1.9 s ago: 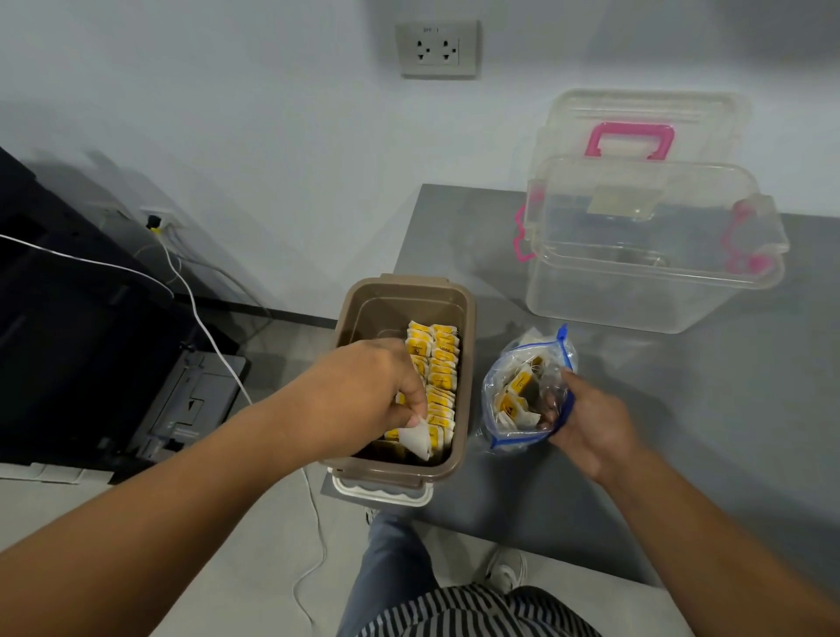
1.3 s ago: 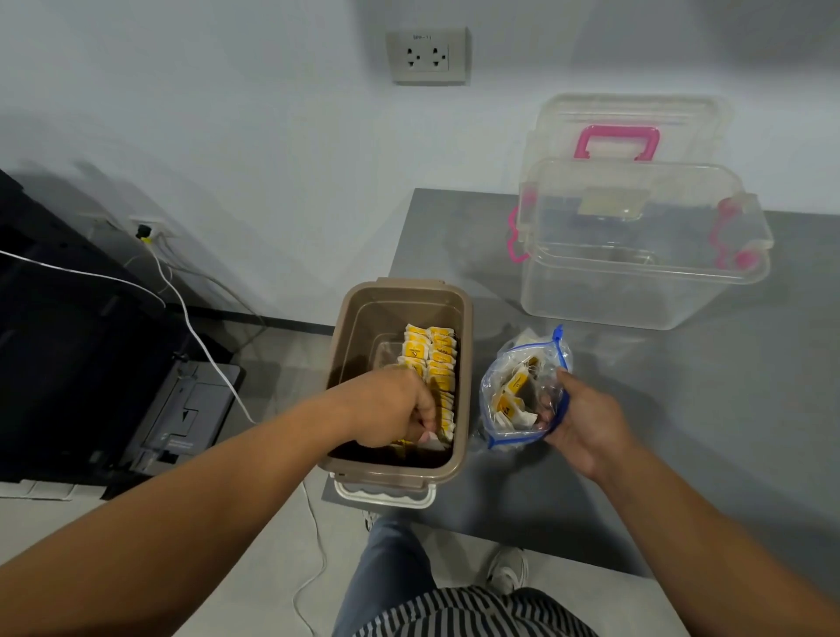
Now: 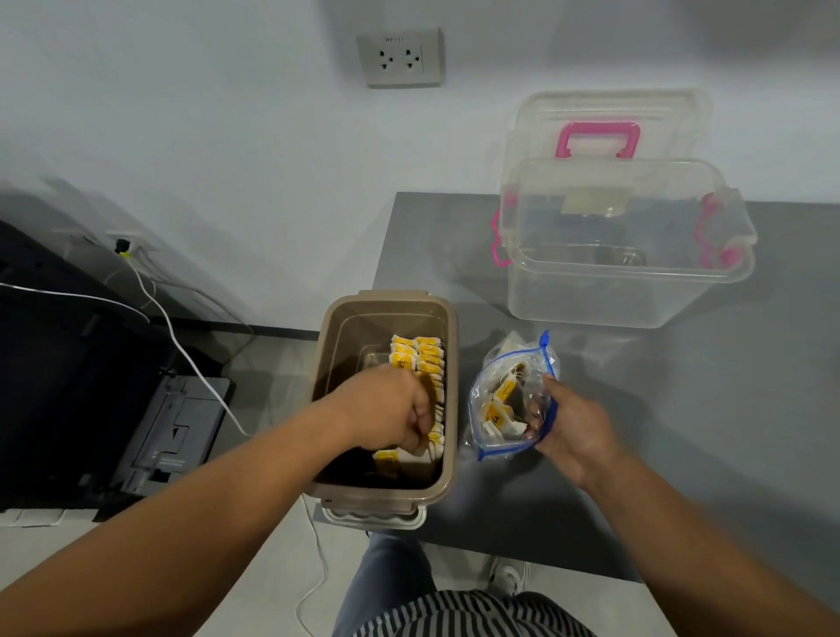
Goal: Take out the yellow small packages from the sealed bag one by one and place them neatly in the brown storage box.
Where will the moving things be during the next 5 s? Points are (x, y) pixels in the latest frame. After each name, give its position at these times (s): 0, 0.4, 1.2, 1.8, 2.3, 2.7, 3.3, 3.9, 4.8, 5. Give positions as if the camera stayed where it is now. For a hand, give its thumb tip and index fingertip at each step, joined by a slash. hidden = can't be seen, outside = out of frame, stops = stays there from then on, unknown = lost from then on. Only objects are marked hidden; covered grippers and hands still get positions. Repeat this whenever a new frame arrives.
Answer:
clear zip bag with blue seal: (512, 397) (518, 410) (545, 425) (549, 426) (538, 424) (524, 417) (514, 413) (511, 409) (512, 410) (527, 420)
small yellow and white packet: hidden hidden (555, 427) (548, 440) (557, 403) (497, 370) (386, 354) (380, 364) stops
left hand: (422, 451)/(428, 434) (526, 390)/(526, 377) (550, 417)/(550, 404) (545, 443)/(554, 416) (534, 409)/(553, 386) (481, 375)/(500, 345) (373, 332)/(387, 339) (380, 340)/(384, 344) (513, 357)/(523, 346) (535, 387)/(542, 384)
right hand: (542, 382)/(522, 384) (550, 391)/(527, 399) (575, 403)/(547, 402) (575, 406)/(546, 407) (567, 402)/(543, 403) (558, 398)/(536, 401) (547, 394)/(526, 397) (543, 392)/(520, 394) (545, 391)/(521, 392) (555, 393)/(532, 398)

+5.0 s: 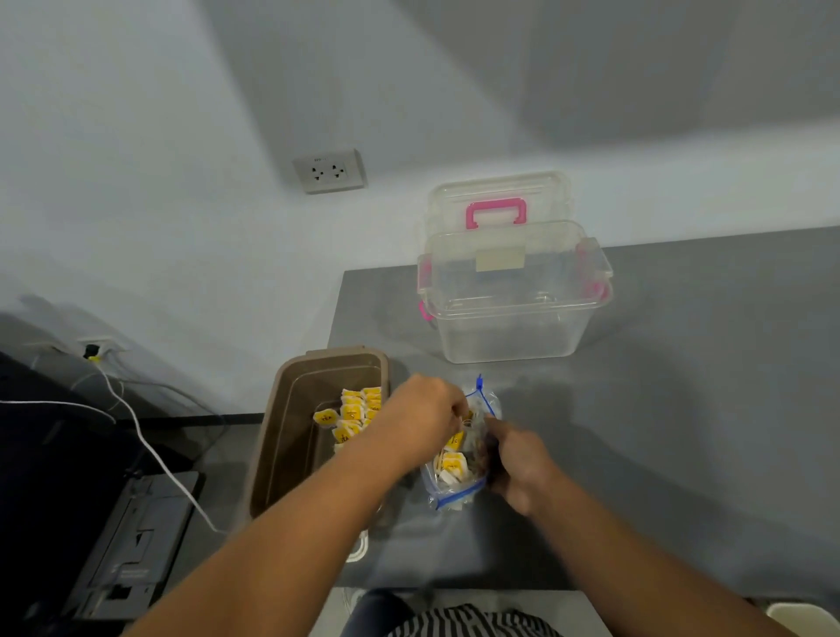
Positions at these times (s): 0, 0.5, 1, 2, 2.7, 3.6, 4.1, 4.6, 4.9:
small yellow and white packet: hidden (470, 437) (471, 432) (461, 407) (323, 413) (328, 414) (323, 418) (325, 407) (325, 407)
left hand: (456, 413)/(463, 411) (457, 434)/(449, 426) (467, 432)/(462, 428) (447, 393)/(451, 398) (317, 391)/(317, 398) (315, 387)/(313, 396) (309, 388)/(312, 396) (325, 394)/(321, 397) (415, 391)/(419, 382)
right hand: (483, 421)/(465, 429) (498, 425)/(481, 432) (499, 422)/(479, 433) (494, 417)/(475, 427) (484, 414)/(467, 423) (490, 423)/(479, 440) (483, 423)/(468, 434) stops

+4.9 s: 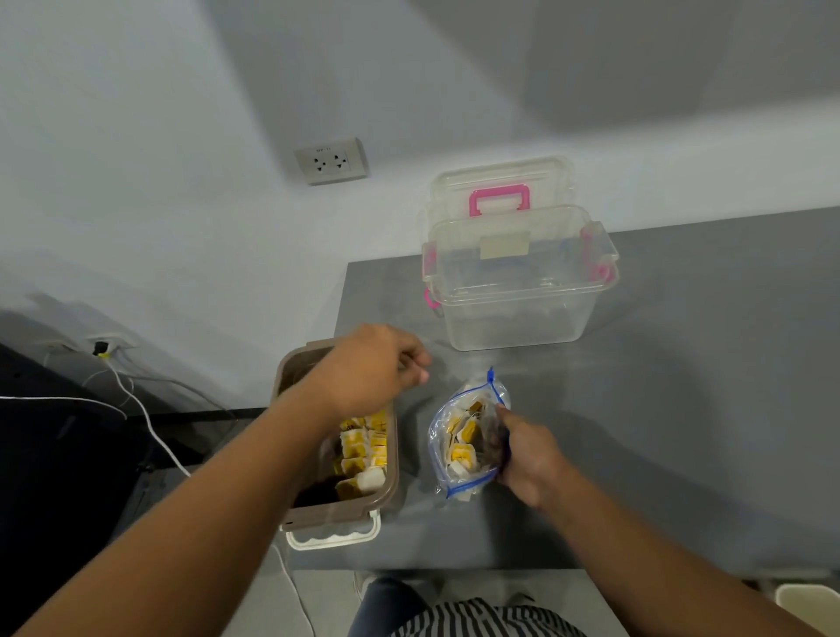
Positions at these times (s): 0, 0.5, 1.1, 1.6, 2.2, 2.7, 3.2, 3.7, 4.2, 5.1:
clear zip bag with blue seal: (469, 436) (491, 449) (488, 446) (480, 442) (474, 438) (460, 428) stops
small yellow and white packet: hidden hidden (485, 426) (478, 420) (471, 419) (377, 352) (328, 414) stops
left hand: (423, 375)/(427, 366) (482, 434)/(482, 426) (478, 426)/(483, 424) (470, 412)/(470, 415) (459, 404)/(466, 405) (361, 339)/(365, 341) (319, 393)/(321, 400) (322, 394)/(318, 403) (325, 381)/(319, 390) (367, 361)/(370, 360)
right hand: (492, 411)/(475, 419) (508, 420)/(489, 428) (508, 418)/(490, 433) (504, 411)/(473, 419) (499, 410)/(469, 415) (488, 405)/(462, 415) stops

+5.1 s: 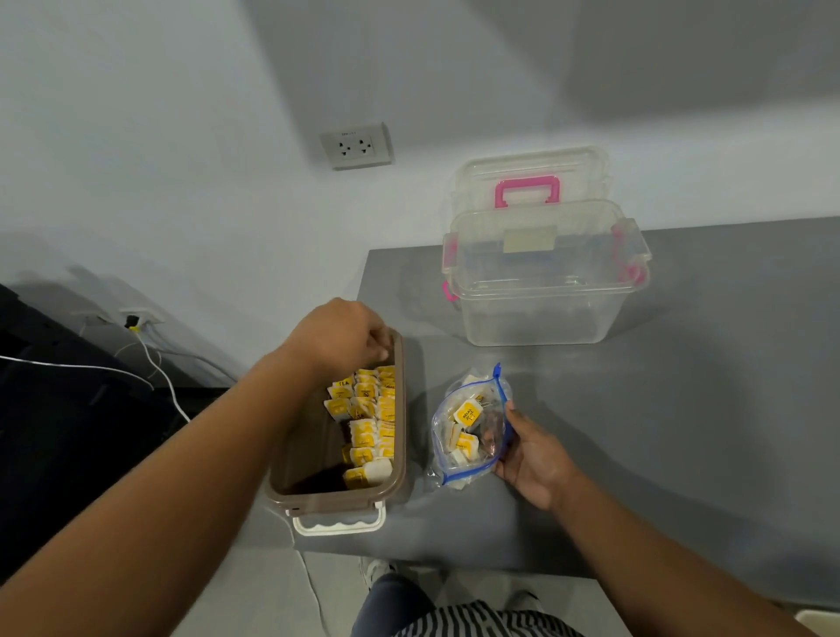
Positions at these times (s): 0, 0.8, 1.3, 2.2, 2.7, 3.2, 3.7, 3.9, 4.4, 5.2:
clear zip bag with blue seal: (470, 428) (484, 434) (480, 441) (478, 437) (478, 437) (476, 437) (477, 436) (478, 437) (474, 434) (509, 441)
small yellow and white packet: (467, 414) (476, 418) (481, 405) (333, 379) (330, 421) (338, 416) stops
left hand: (380, 351)/(384, 351) (473, 414)/(463, 400) (475, 398)/(476, 398) (323, 363)/(323, 367) (320, 399)/(319, 405) (334, 372)/(337, 379) (333, 375)/(336, 382) (333, 377)/(334, 385) (418, 372)/(422, 375) (486, 440)/(493, 439)
right hand: (505, 407)/(479, 413) (507, 407)/(477, 410) (502, 407)/(497, 420) (500, 407)/(486, 418) (503, 407)/(488, 417) (505, 405)/(493, 417) (504, 407)/(491, 417) (503, 403)/(491, 419) (495, 410)/(485, 424) (523, 413)/(515, 414)

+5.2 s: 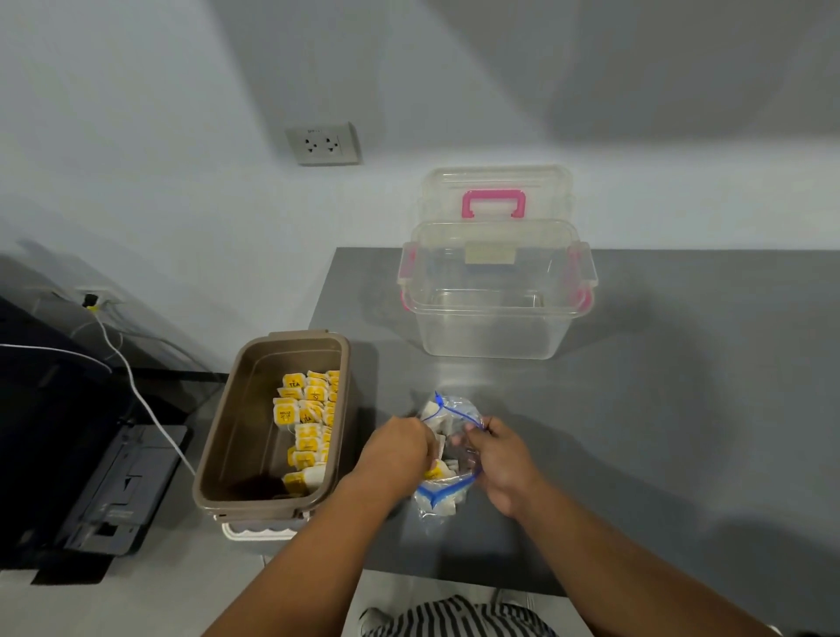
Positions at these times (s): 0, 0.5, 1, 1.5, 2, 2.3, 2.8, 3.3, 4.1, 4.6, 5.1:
clear zip bag with blue seal: (449, 454) (447, 452) (447, 451) (451, 445) (428, 436) (417, 437) (412, 444) (411, 446) (413, 447) (431, 454) (440, 452)
small yellow and white packet: hidden (435, 444) (439, 448) (439, 434) (388, 381) (287, 376) (269, 438) (283, 423) stops
left hand: (425, 454)/(433, 452) (430, 429)/(439, 421) (436, 439)/(437, 438) (434, 427)/(436, 431) (381, 374)/(385, 370) (289, 367)/(286, 369) (262, 413)/(264, 420) (282, 390)/(282, 394) (288, 381)/(284, 389) (415, 417)/(424, 421) (410, 431)/(413, 426)
right hand: (465, 428)/(458, 428) (459, 432)/(462, 422) (465, 465)/(452, 460) (464, 442)/(452, 444) (443, 422)/(432, 428) (432, 427)/(424, 436) (433, 435)/(436, 444) (429, 444)/(426, 442) (429, 433)/(422, 440) (444, 434)/(430, 437) (453, 429)/(445, 439)

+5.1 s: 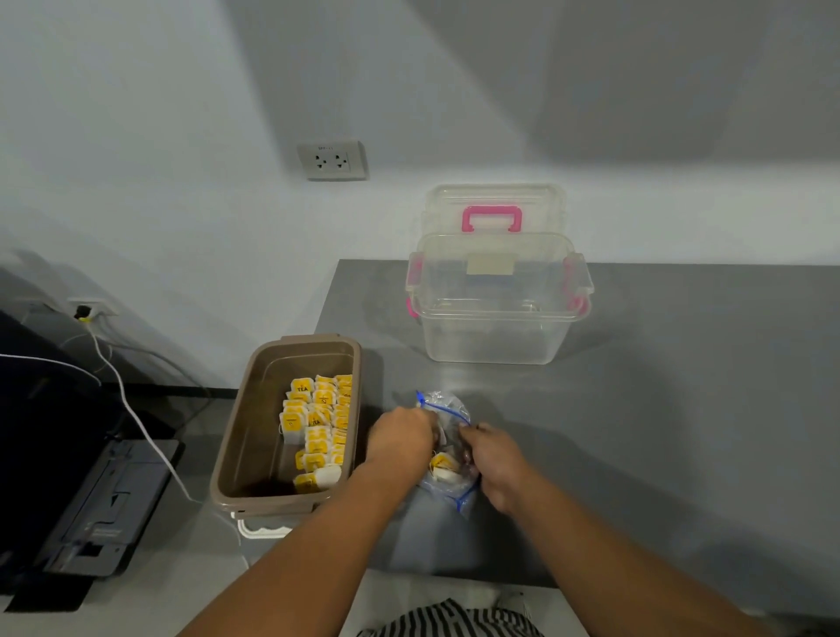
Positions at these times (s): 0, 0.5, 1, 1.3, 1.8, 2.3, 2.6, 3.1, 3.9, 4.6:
clear zip bag with blue seal: (449, 450) (451, 450) (451, 444) (449, 441) (444, 439) (423, 440) (422, 437) (426, 440) stops
small yellow and white packet: hidden hidden (448, 422) (445, 423) (439, 415) (388, 371) (318, 387) (276, 429) (283, 438) (274, 447)
left hand: (418, 431)/(421, 427) (442, 440)/(433, 435) (444, 418)/(447, 427) (441, 412)/(431, 403) (449, 441)/(445, 410) (402, 376)/(401, 374) (324, 371)/(325, 375) (285, 414)/(287, 414) (288, 425)/(287, 414) (360, 390)/(356, 388)
right hand: (460, 429)/(454, 438) (462, 430)/(460, 440) (462, 427)/(456, 433) (459, 426)/(447, 432) (452, 420)/(438, 425) (434, 421)/(428, 430) (442, 430)/(430, 434) (448, 434)/(441, 440) (448, 431)/(442, 439) (441, 436)/(438, 440)

